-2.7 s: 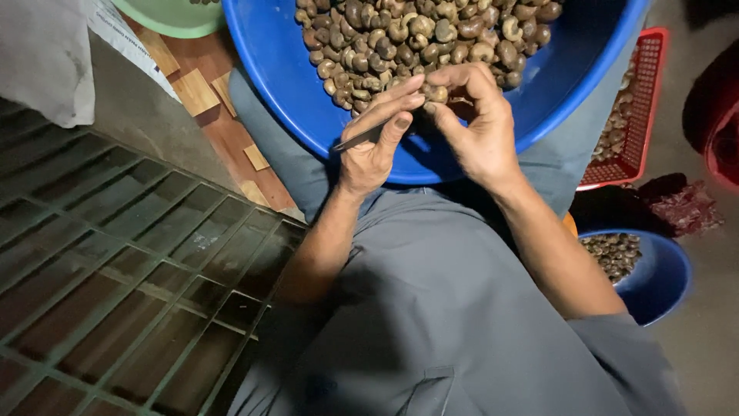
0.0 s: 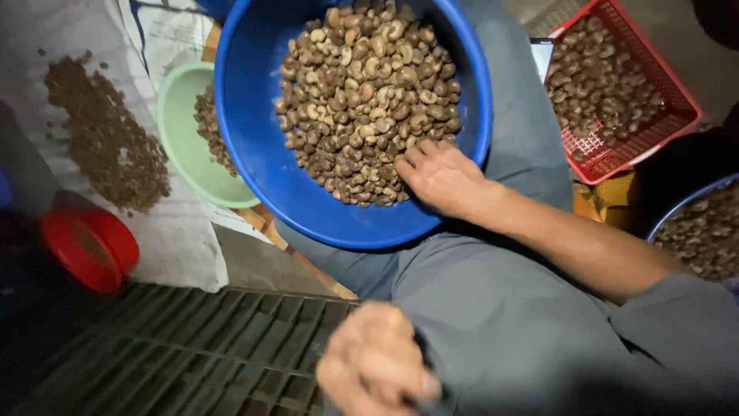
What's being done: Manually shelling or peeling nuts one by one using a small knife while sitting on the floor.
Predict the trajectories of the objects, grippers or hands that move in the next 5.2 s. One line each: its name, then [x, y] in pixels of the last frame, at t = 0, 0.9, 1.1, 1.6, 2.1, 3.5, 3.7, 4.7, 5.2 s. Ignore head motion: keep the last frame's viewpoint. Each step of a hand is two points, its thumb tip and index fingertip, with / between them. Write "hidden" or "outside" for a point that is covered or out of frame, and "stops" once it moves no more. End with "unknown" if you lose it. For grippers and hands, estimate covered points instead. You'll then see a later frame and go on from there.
left hand: [415, 396]/[385, 396] [310, 212]/[341, 196] [338, 199]/[338, 181] [344, 196]/[347, 176] [347, 196]/[351, 176] [346, 194]/[348, 175] [351, 195]/[353, 176] stops
right hand: [411, 173]/[408, 161] [371, 138]/[366, 129] [381, 147]/[368, 129] [371, 168]/[354, 161] [373, 166]/[360, 152] [374, 178]/[364, 151] [373, 176]/[366, 151] [379, 177]/[362, 155] [375, 177]/[366, 161]

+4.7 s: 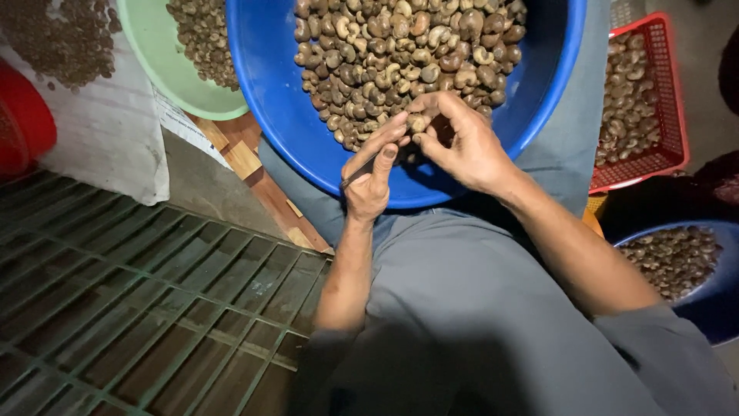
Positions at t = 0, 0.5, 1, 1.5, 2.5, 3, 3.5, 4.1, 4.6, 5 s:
small dark knife: [365, 169] [364, 168] [364, 167] [360, 169] [361, 170] [362, 171] [360, 170] [359, 170] [357, 158] [358, 138]
cashew nut: [417, 122] [416, 124] [417, 125] [415, 125] [419, 119] [414, 120] [413, 125] [411, 127] [417, 119] [560, 97]
left hand: [392, 147]/[403, 127] [391, 145]/[403, 129] [388, 144]/[398, 127] [388, 145]/[401, 129] [390, 147]/[402, 129] [389, 148]/[401, 131] [391, 149]/[402, 131] [388, 146]/[398, 130] [374, 135]/[384, 121] [374, 132]/[373, 115]
right hand: [421, 136]/[414, 104] [420, 134]/[419, 113] [421, 137]/[418, 113] [412, 141]/[415, 114] [414, 132]/[415, 112] [414, 134]/[409, 106] [413, 141]/[409, 114] [413, 140]/[411, 112] [418, 138]/[422, 108] [546, 118]/[584, 83]

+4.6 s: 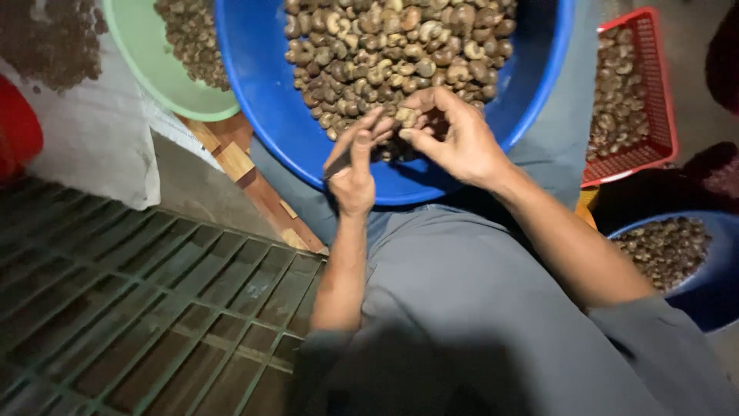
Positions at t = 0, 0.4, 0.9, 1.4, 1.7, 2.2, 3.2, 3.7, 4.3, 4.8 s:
small dark knife: [348, 157] [348, 137] [355, 137] [357, 145] [357, 145] [355, 143] [358, 141] [354, 142] [363, 145] [362, 144]
cashew nut: [406, 117] [548, 90] hidden hidden hidden hidden hidden hidden hidden hidden
right hand: [409, 135]/[411, 105] [535, 111]/[571, 76] [642, 228]/[659, 228] [638, 227]/[664, 220] [632, 174]/[658, 159] [499, 159]/[495, 141] [389, 123]/[393, 118] [392, 121]/[396, 111] [395, 127]/[398, 89] [403, 127]/[409, 84]

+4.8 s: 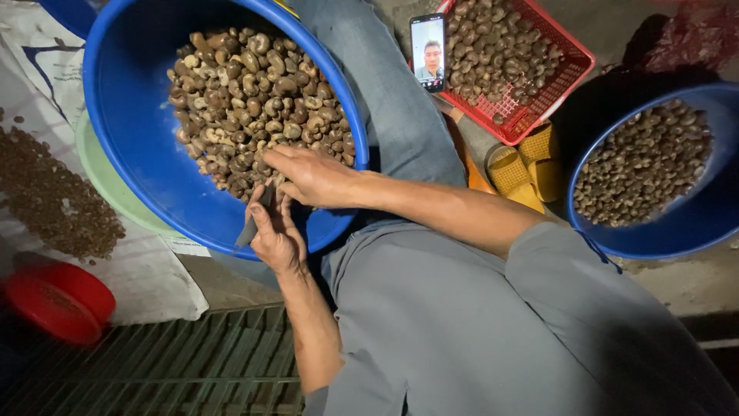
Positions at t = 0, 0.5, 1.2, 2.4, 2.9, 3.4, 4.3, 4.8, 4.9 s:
cashew nut: hidden [279, 177] [276, 179] [272, 179] [272, 182] [272, 180] [271, 176] [268, 185] [268, 186]
right hand: [285, 184]/[260, 155] [286, 183]/[279, 170] [281, 185]/[286, 180] [272, 192]/[276, 177] [276, 189]/[278, 179] [272, 188]/[277, 180] [276, 184]/[270, 175] [279, 193]/[267, 178] [280, 194]/[267, 178]

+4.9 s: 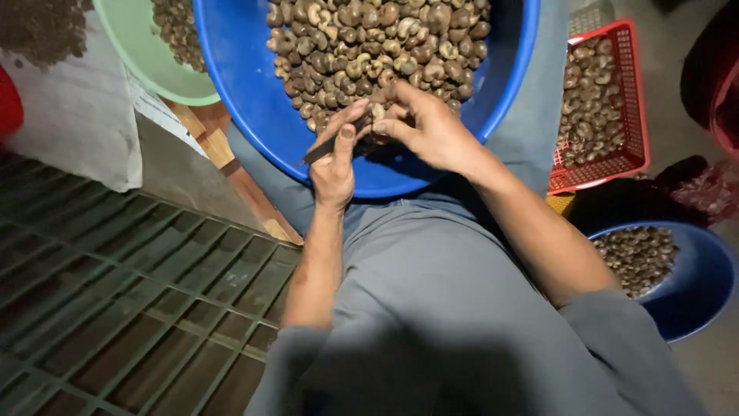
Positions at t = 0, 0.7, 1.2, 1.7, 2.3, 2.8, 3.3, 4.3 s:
small dark knife: [336, 140] [337, 147] [331, 149] [334, 150] [329, 153] [332, 158] [338, 147] [354, 135]
cashew nut: [378, 112] [379, 117] [375, 112] [375, 112] [371, 111] [374, 109] [461, 100] hidden
left hand: [349, 127]/[361, 107] [359, 127]/[368, 111] [352, 128]/[361, 110] [362, 131]/[364, 114] [360, 132]/[363, 116] [362, 137]/[365, 117] [360, 126]/[368, 112] [370, 121]/[376, 108]
right hand: [380, 128]/[376, 104] [379, 131]/[382, 106] [377, 125]/[374, 116] [377, 127]/[372, 96] [370, 123]/[367, 102] [385, 111]/[367, 107] [455, 106]/[453, 84] [615, 184]/[627, 178]

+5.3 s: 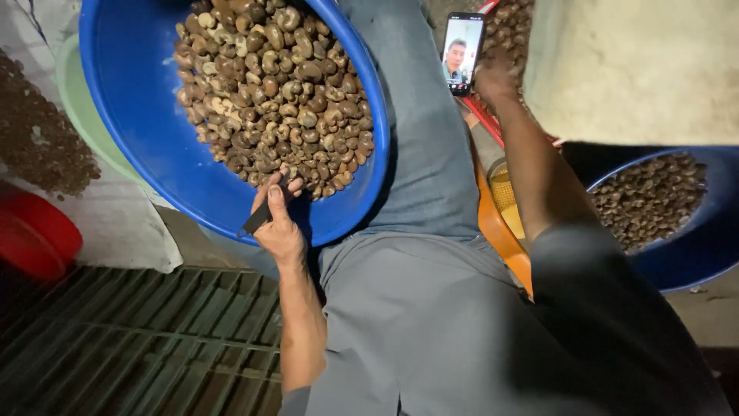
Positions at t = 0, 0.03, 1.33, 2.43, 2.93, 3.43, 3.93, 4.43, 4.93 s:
small dark knife: [267, 208] [267, 207] [269, 208] [255, 215] [243, 216] [235, 225] [236, 217] [236, 221] [234, 225]
red plastic basket of cashews: [509, 64] [509, 64] [519, 73] [533, 43] [469, 79] stops
left hand: [275, 190]/[278, 176] [275, 190]/[278, 176] [275, 188]/[279, 174] [262, 196]/[270, 179] [249, 197]/[259, 177] [240, 208]/[245, 188] stops
right hand: [482, 66]/[491, 51] [478, 73]/[488, 59] [467, 101]/[476, 104] [474, 122]/[484, 124] [464, 47]/[461, 25] [283, 98]/[249, 82] [280, 116]/[255, 105] [265, 184]/[263, 167] [267, 192]/[261, 169]

